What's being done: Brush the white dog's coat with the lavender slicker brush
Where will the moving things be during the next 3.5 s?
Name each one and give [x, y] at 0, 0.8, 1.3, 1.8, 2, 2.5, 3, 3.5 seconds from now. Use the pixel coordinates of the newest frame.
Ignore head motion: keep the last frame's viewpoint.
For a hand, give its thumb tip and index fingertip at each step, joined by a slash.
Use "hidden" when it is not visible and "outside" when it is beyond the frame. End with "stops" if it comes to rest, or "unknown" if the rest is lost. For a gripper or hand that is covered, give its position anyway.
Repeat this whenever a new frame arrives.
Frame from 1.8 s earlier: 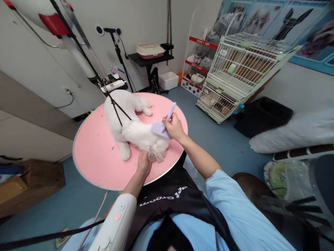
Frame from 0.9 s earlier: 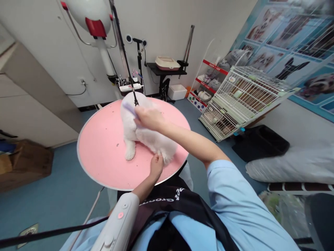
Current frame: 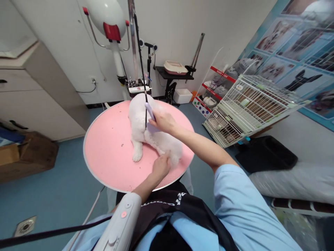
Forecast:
lavender slicker brush: [151, 117] [152, 141] [159, 120] [183, 135] [173, 150] [183, 146] [188, 145] [175, 155]
left hand: [168, 158]/[170, 151] [168, 160]/[172, 154] [168, 160]/[171, 156] [162, 156]/[159, 152] [159, 150]/[161, 148] [163, 151]/[166, 145] [161, 151]/[164, 144] [165, 152]/[168, 147]
right hand: [147, 128]/[148, 124] [149, 135]/[152, 133] [156, 119]/[157, 116] [184, 131]/[183, 131] [178, 140]/[179, 138] [186, 141]/[187, 141] [187, 142]/[188, 142] [178, 150]/[180, 148]

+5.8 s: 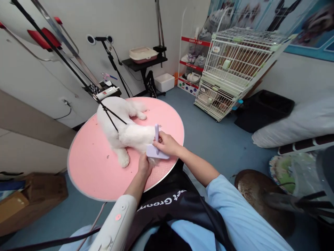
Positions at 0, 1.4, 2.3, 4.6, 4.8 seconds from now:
lavender slicker brush: [157, 146] [175, 163] [167, 129] [155, 186] [156, 163]
right hand: [159, 133]/[161, 131] [169, 156]/[173, 154] [162, 133]/[165, 130] [158, 197]/[151, 199] [159, 179]/[151, 178]

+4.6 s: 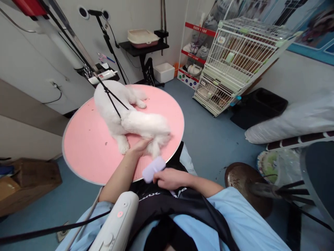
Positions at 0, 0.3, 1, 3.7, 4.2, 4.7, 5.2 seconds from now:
lavender slicker brush: [154, 171] [156, 150] [156, 158] [152, 180] [152, 147] [158, 146] [171, 115]
right hand: [158, 181]/[151, 183] [159, 165]/[151, 163] [158, 167]/[152, 167] [149, 176]/[147, 176] [151, 164]/[149, 164] [158, 154]/[155, 145] [171, 113]/[171, 115]

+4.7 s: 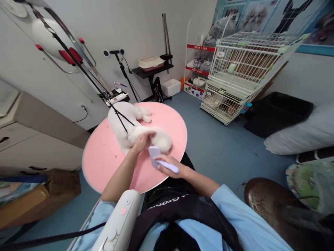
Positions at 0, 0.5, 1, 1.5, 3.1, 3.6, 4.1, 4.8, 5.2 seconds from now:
lavender slicker brush: [158, 160] [170, 130] [162, 142] [180, 127] [164, 125] [161, 133] [160, 137] [162, 117] [153, 127]
left hand: [146, 131]/[153, 132] [152, 144]/[148, 142] [151, 144]/[150, 147] [154, 147]/[153, 149] [155, 148]/[153, 152] unknown
right hand: [157, 168]/[155, 159] [169, 128]/[170, 130] [166, 131]/[169, 134] [178, 126]/[178, 128] [163, 123]/[164, 123] [164, 123]/[164, 124] [164, 124]/[164, 124] [159, 119]/[160, 120] [154, 122]/[155, 121]

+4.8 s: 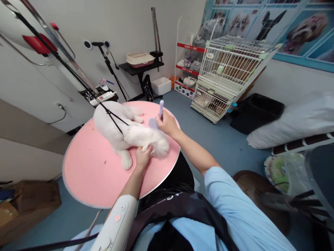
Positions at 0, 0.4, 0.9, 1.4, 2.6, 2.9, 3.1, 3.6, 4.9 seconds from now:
lavender slicker brush: [158, 119] [148, 130] [165, 113] [159, 127] [163, 114] [163, 113] [152, 137] [166, 112] [169, 113]
right hand: [155, 121]/[155, 122] [149, 125]/[150, 123] [159, 118]/[160, 118] [159, 123]/[160, 122] [160, 119]/[161, 119] [159, 120]/[161, 120] [155, 125]/[156, 124] [161, 116]/[163, 116] [164, 115]/[165, 115]

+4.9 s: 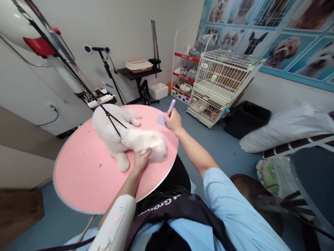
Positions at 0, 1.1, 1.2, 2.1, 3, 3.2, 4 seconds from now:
lavender slicker brush: [166, 116] [153, 133] [164, 115] [181, 163] [184, 137] [178, 155] [153, 158]
left hand: [151, 150]/[149, 148] [151, 150]/[150, 151] [151, 150]/[150, 151] [151, 149]/[149, 150] [149, 150]/[146, 149] [147, 155]/[147, 155] [148, 143]/[148, 144]
right hand: [161, 118]/[162, 118] [156, 124]/[158, 124] [159, 120]/[160, 120] [183, 158]/[183, 159] [182, 138]/[184, 138] [182, 154]/[182, 152] [151, 173]/[150, 168]

